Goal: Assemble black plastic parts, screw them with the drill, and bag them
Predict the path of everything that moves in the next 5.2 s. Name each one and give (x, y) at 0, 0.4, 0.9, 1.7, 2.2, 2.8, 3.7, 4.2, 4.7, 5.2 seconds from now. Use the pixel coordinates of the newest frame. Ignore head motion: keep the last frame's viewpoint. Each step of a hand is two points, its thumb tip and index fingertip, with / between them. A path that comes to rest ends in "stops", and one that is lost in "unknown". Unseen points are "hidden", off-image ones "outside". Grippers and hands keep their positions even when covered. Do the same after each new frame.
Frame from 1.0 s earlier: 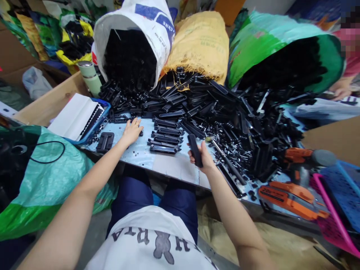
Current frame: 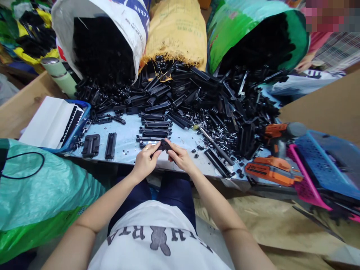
black plastic bar with slotted end: (165, 146) (167, 146) (165, 158) (165, 157) (164, 156) (189, 178) (168, 163) (173, 162) (170, 158) (170, 158)
black plastic channel piece: hidden hidden hidden hidden (239, 94) (236, 198) (185, 169) (190, 166) stops
left hand: (161, 151)/(163, 142) (162, 148)/(164, 137) (155, 154)/(151, 144) (164, 158)/(169, 153) (165, 157)/(169, 152) (180, 180)/(187, 172) (175, 172)/(171, 156) (186, 165)/(182, 156) (186, 141)/(187, 139) (184, 131)/(185, 131)
right hand: (167, 152)/(163, 140) (168, 154)/(167, 139) (188, 146)/(187, 138) (236, 99)/(240, 95) (236, 96)/(240, 94) (225, 189)/(208, 177) (181, 169)/(184, 165) (188, 166)/(190, 164) (195, 152)/(197, 147) (195, 146)/(194, 144)

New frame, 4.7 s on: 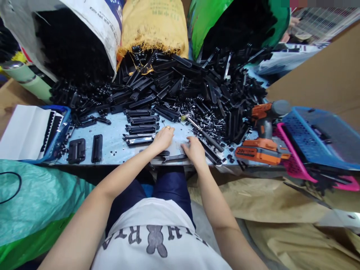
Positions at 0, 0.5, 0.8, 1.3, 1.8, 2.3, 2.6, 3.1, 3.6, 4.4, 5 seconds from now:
black plastic bar with slotted end: (159, 154) (159, 154) (155, 153) (154, 154) (154, 153) (155, 154) (159, 154) (166, 156) (158, 155) (163, 160) (167, 211)
left hand: (172, 134)/(174, 131) (170, 123)/(172, 124) (147, 140)/(146, 137) (141, 148)/(140, 151) (140, 147)/(140, 149) (143, 150)/(142, 151) (152, 157)/(151, 146) (164, 162)/(163, 152) (148, 159)/(148, 152) (155, 153)/(152, 156) (133, 214)/(159, 204)
right hand: (183, 143)/(185, 138) (182, 137)/(181, 135) (171, 149)/(168, 149) (167, 154)/(165, 153) (168, 153)/(165, 150) (168, 154)/(164, 151) (169, 160)/(167, 150) (171, 162)/(166, 152) (174, 161)/(173, 149) (169, 169)/(178, 164) (140, 204)/(146, 189)

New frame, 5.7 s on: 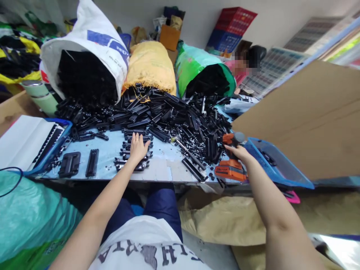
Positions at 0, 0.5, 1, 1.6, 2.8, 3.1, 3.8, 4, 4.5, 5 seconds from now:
orange cordless drill: (232, 156) (237, 152) (158, 120) (144, 118) (140, 129) (142, 134) (132, 144) (130, 147) (168, 124) (170, 124)
batch of assembled black plastic parts: (135, 150) (134, 151) (134, 151) (134, 154) (130, 155) (130, 158) (129, 162) (128, 164) (135, 152) (137, 151)
left hand: (148, 143)/(140, 137) (150, 146)/(140, 135) (155, 151)/(147, 139) (155, 152)/(147, 139) (150, 169)/(144, 152) (150, 169)/(143, 153) (150, 168)/(143, 152) (149, 168)/(143, 152) (140, 145)/(137, 137) (139, 143)/(140, 136)
right hand: (225, 146)/(227, 148) (220, 142)/(226, 142) (148, 126)/(149, 123) (135, 128)/(137, 126) (132, 140)/(133, 138) (131, 146)/(129, 143) (120, 159)/(122, 155) (119, 162)/(121, 159) (153, 131)/(154, 129) (157, 131)/(159, 130)

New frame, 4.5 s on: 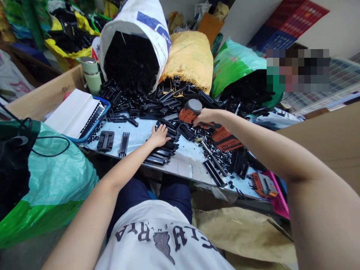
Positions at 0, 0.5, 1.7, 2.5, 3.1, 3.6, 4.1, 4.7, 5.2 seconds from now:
orange cordless drill: (208, 124) (208, 123) (207, 135) (205, 146) (202, 152) (277, 178) (268, 170) (262, 172) (266, 176)
left hand: (170, 138)/(168, 129) (169, 135)/(169, 129) (173, 153)/(170, 142) (166, 165)/(167, 149) (166, 166)/(167, 152) (168, 164)/(168, 148) (169, 165)/(169, 149) (148, 156)/(145, 154) (150, 154)/(146, 153)
right hand: (192, 127)/(192, 125) (193, 128)/(194, 128) (195, 141)/(194, 140) (193, 153)/(194, 151) (189, 162)/(188, 159) (254, 164)/(256, 158) (259, 158)/(261, 161) (254, 159)/(270, 163) (236, 148)/(241, 144)

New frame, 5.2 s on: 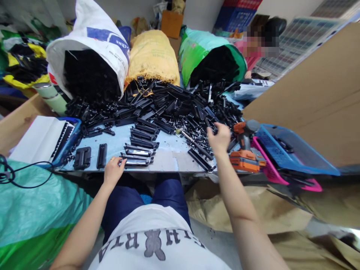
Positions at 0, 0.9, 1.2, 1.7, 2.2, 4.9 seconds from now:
batch of assembled black plastic parts: (141, 144) (139, 152) (134, 156) outside outside hidden
left hand: (126, 159)/(124, 159) (133, 155)/(135, 158) (131, 159)/(127, 157) outside outside unknown
right hand: (207, 129)/(212, 125) (136, 142)/(139, 140) (131, 147)/(132, 152) outside outside unknown

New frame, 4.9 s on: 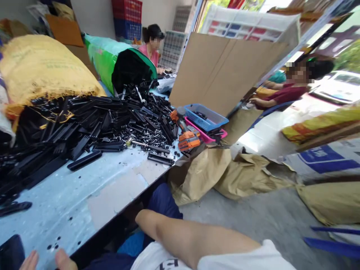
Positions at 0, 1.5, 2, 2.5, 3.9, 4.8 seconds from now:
black plastic bar with slotted end: (6, 267) (6, 267) (6, 267) (6, 257) (114, 187) (108, 185)
short black plastic arm: hidden hidden (16, 207) (16, 207) (74, 193) (101, 193)

